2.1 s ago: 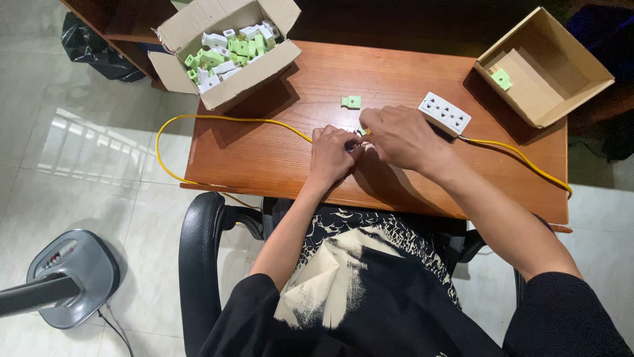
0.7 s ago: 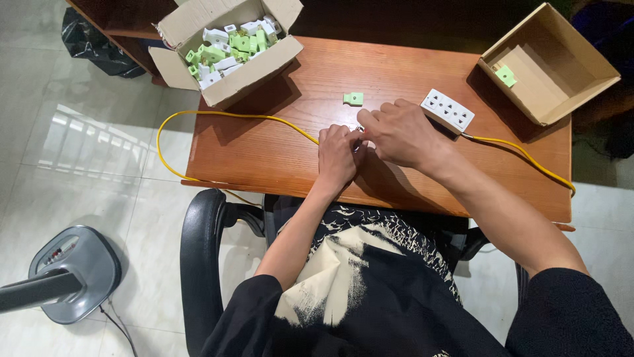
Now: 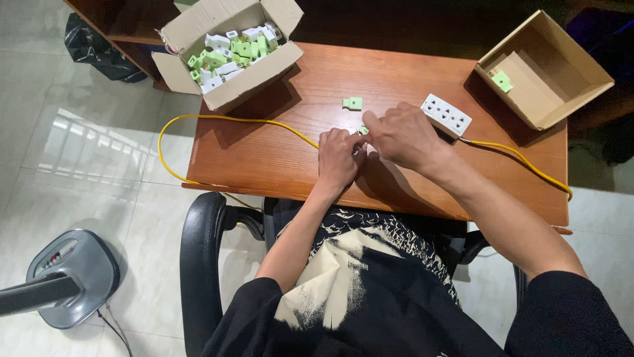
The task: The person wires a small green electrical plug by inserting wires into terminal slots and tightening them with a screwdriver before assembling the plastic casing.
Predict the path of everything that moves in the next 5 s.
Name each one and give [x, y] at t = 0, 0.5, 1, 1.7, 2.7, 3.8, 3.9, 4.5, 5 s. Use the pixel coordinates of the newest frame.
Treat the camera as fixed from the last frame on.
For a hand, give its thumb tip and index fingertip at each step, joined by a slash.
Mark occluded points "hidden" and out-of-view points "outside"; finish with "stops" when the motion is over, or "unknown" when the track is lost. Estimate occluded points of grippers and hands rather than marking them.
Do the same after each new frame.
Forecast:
yellow and red screwdriver: [369, 138] [373, 133] [385, 126] [379, 105] [382, 109] stops
green plug base half: [364, 130] [364, 130] [364, 130] [364, 130] hidden [358, 129] [358, 128] [369, 122] [371, 118]
metal plug prong: hidden hidden hidden [355, 136] [344, 125] hidden hidden [343, 119] [344, 120]
left hand: [366, 147]/[363, 145] [365, 146]/[360, 146] [366, 148]/[362, 145] [356, 154]/[353, 142] [352, 141]/[339, 134] [350, 137]/[348, 136] [350, 137]/[348, 137] [340, 134]/[342, 128] [341, 134]/[343, 130]
right hand: [365, 137]/[376, 128] [364, 140]/[385, 128] [376, 135]/[392, 126] [383, 117]/[387, 114] [353, 139]/[354, 138] [355, 136]/[357, 136] [352, 135]/[355, 135] [361, 136]/[359, 130] [362, 137]/[362, 135]

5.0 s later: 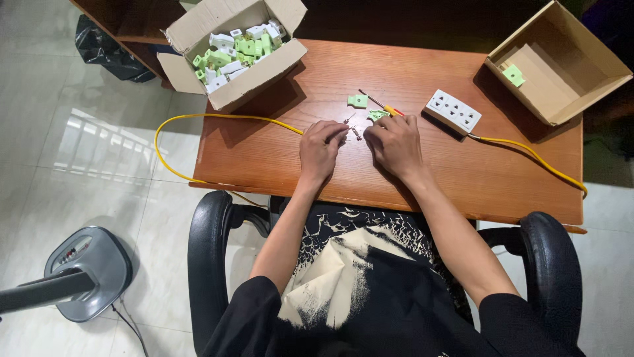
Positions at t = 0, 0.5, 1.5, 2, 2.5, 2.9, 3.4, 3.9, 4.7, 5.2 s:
yellow and red screwdriver: [385, 107] [387, 108] [387, 108] [387, 108] [387, 108] [387, 108] [387, 108] [388, 108] [386, 121] [382, 123]
metal plug prong: [350, 118] [349, 117] [362, 121] [364, 126] stops
metal plug prong: [357, 134] [359, 137] [366, 136] [367, 136] [368, 138] stops
left hand: [347, 131]/[349, 128] [346, 130]/[348, 127] [359, 135]/[360, 131] [362, 140]/[364, 134] [366, 144]/[364, 140] [364, 145]/[365, 137] [366, 144]/[364, 139] stops
right hand: [368, 135]/[368, 133] [368, 140]/[365, 140] [368, 140]/[369, 130] [370, 139]/[374, 131] [369, 141]/[368, 134] [372, 142]/[371, 137] [372, 141]/[372, 136] [383, 129]/[385, 123] [395, 113]/[393, 109] [386, 115]/[389, 115]

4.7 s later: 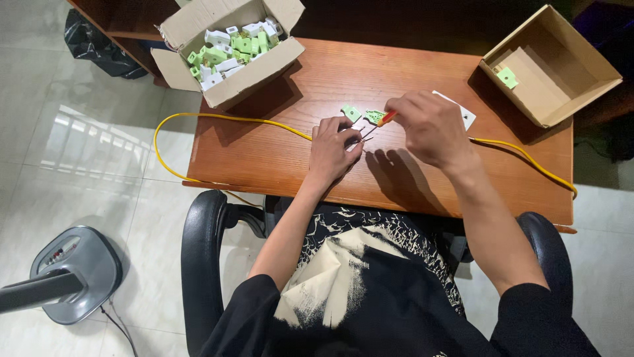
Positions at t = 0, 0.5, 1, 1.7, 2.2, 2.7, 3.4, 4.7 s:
right hand: [392, 113]/[389, 109] [383, 115]/[385, 115] [381, 117]/[384, 118] [376, 118]/[392, 117] [366, 127]/[378, 120] [366, 127]/[386, 114] [368, 129]/[382, 117] [373, 129]/[382, 117]

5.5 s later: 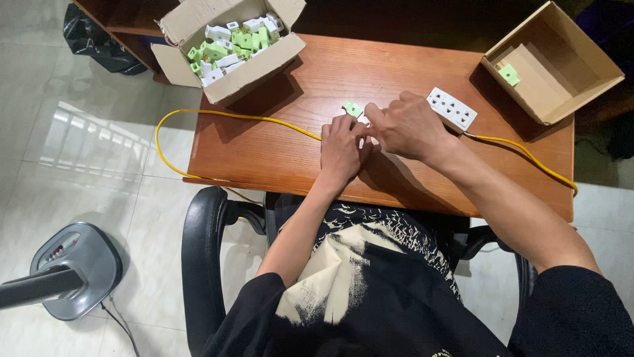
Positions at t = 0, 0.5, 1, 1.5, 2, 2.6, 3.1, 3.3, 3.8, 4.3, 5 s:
yellow and red screwdriver: [369, 126] [372, 127] [371, 130] [375, 128] [377, 130] [381, 130] [414, 85] [388, 93] [389, 99] stops
left hand: [368, 141]/[362, 136] [369, 141]/[362, 138] [369, 141]/[360, 139] [368, 141]/[360, 138] [366, 141]/[360, 139] [366, 140]/[358, 137] [368, 144]/[359, 137] [362, 145]/[359, 137] [361, 146]/[360, 134] [358, 146]/[355, 129] [350, 138]/[351, 131]
right hand: [365, 129]/[379, 119] [370, 129]/[380, 117] [368, 131]/[382, 122] [369, 129]/[386, 122] [370, 136]/[387, 124] [371, 132]/[393, 128] [402, 88]/[404, 80] [395, 99]/[398, 93] [379, 128]/[383, 128] [371, 139]/[370, 136] [376, 135]/[370, 141]

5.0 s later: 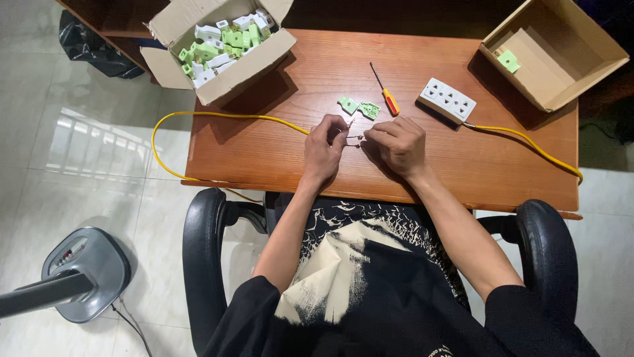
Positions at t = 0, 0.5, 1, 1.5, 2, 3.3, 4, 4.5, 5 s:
green plug base half: [369, 110] [369, 110] [369, 110] [369, 110] [373, 112] [366, 122] stops
yellow power cable: [263, 117] [267, 110] [269, 109] [270, 107] stops
left hand: [347, 134]/[347, 127] [350, 119]/[351, 116] [348, 120]/[354, 121] [349, 121]/[356, 121] [366, 111]/[368, 105] [367, 132]/[370, 110] [363, 122]/[368, 111] [355, 125]/[365, 112] [355, 118]/[356, 113]
right hand: [373, 129]/[367, 136] [375, 131]/[370, 134] [380, 131]/[371, 136] [380, 133]/[370, 136] [377, 116]/[380, 117] [380, 114]/[375, 117] [371, 130]/[373, 124] stops

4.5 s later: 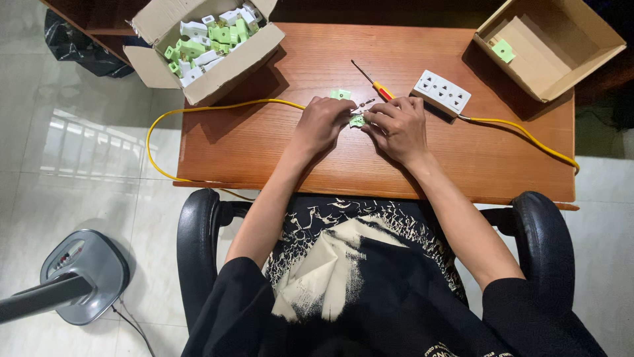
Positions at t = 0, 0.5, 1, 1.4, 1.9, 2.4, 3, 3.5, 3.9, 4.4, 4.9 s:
green plug cover half: [340, 94] [327, 98] [315, 101] stops
left hand: [348, 121]/[357, 107] [347, 114]/[349, 108] [347, 115]/[355, 108] [351, 112]/[351, 109] [359, 108]/[364, 94] [350, 110]/[366, 92] [354, 114]/[353, 113] [360, 116]/[360, 111] [361, 118]/[365, 112] [352, 133]/[355, 130] [358, 126]/[361, 116]

